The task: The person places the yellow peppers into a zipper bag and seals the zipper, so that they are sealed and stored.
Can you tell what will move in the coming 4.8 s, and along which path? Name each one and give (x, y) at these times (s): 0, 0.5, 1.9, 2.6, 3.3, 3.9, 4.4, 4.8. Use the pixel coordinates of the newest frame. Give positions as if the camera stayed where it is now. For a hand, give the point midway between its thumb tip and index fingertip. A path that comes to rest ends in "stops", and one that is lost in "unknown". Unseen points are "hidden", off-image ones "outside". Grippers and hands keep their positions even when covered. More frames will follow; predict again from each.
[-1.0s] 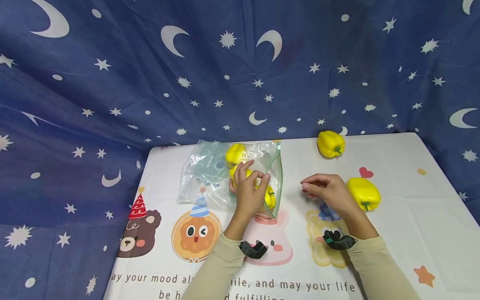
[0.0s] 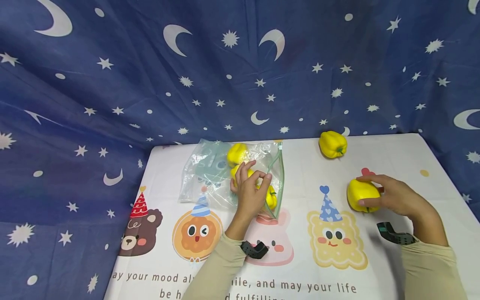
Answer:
yellow bell pepper: (362, 195) (359, 194) (345, 192) (311, 189) (296, 188) (289, 181) (278, 175) (272, 172)
left hand: (268, 179) (268, 178) (260, 177) (256, 177) (252, 179) (252, 179) (254, 180) (259, 182)
right hand: (356, 190) (351, 189) (340, 186) (310, 181) (295, 179) (286, 175) (285, 168) (284, 168)

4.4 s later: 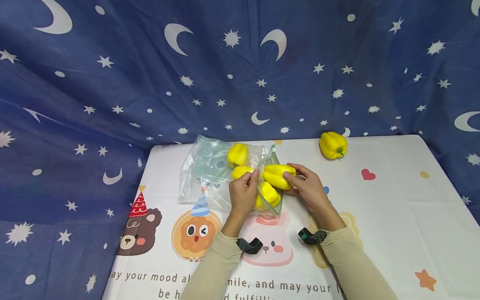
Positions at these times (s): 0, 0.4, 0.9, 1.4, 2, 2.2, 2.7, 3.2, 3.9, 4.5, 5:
yellow bell pepper: (278, 176) (273, 172) (266, 171) (265, 171) (265, 170) (261, 168) stops
yellow bell pepper: (333, 145) (333, 145) (333, 145) (333, 145) (333, 145) (333, 145) (333, 145) (332, 145) (332, 145) (322, 153) (307, 166)
right hand: (285, 168) (284, 168) (278, 172) (281, 175) (282, 172) (289, 169) (322, 148) (336, 138) (336, 140) (330, 145) (317, 156)

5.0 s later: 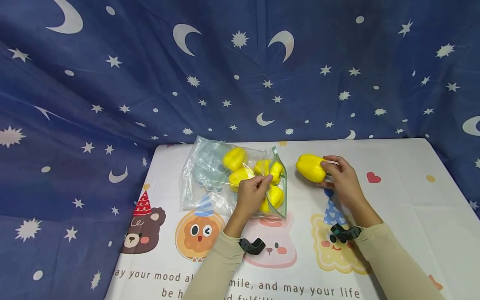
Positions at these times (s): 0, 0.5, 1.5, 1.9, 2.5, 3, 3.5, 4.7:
yellow bell pepper: (312, 167) (303, 182) (290, 186) (286, 183) (279, 181) (277, 179) (273, 175) (269, 172)
right hand: (322, 158) (309, 172) (296, 178) (298, 178) (292, 181) (289, 184) (285, 180) (282, 177)

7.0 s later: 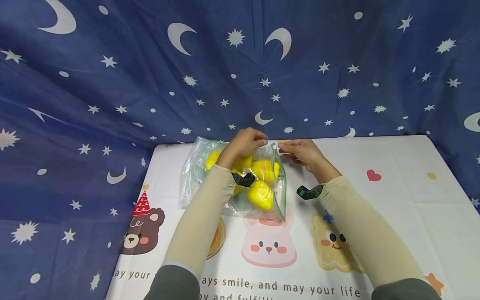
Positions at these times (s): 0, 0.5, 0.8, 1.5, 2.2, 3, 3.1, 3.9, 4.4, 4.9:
left hand: (266, 140) (270, 145) (271, 146) (274, 144) (272, 136) (275, 145) (275, 144) (267, 138) (264, 135) (263, 135)
right hand: (278, 146) (274, 148) (276, 148) (276, 148) (277, 157) (274, 162) (274, 164) (275, 184) (278, 198) (281, 209)

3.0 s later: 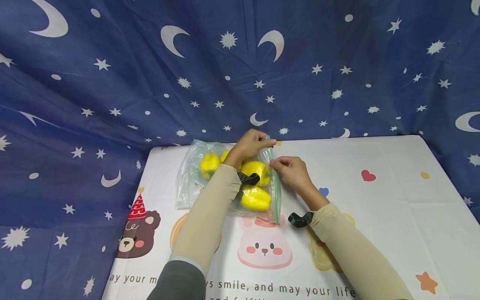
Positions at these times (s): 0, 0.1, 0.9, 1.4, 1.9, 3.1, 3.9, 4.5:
clear zipper bag: (227, 178) (226, 178) (226, 177) (225, 177) (224, 177) (227, 176) (242, 178) (265, 183)
left hand: (270, 146) (270, 145) (262, 139) (259, 137) (258, 136) (261, 134) (246, 157) (247, 170)
right hand: (270, 163) (269, 165) (270, 185) (273, 199) (276, 210) (270, 168) (287, 171) (312, 178)

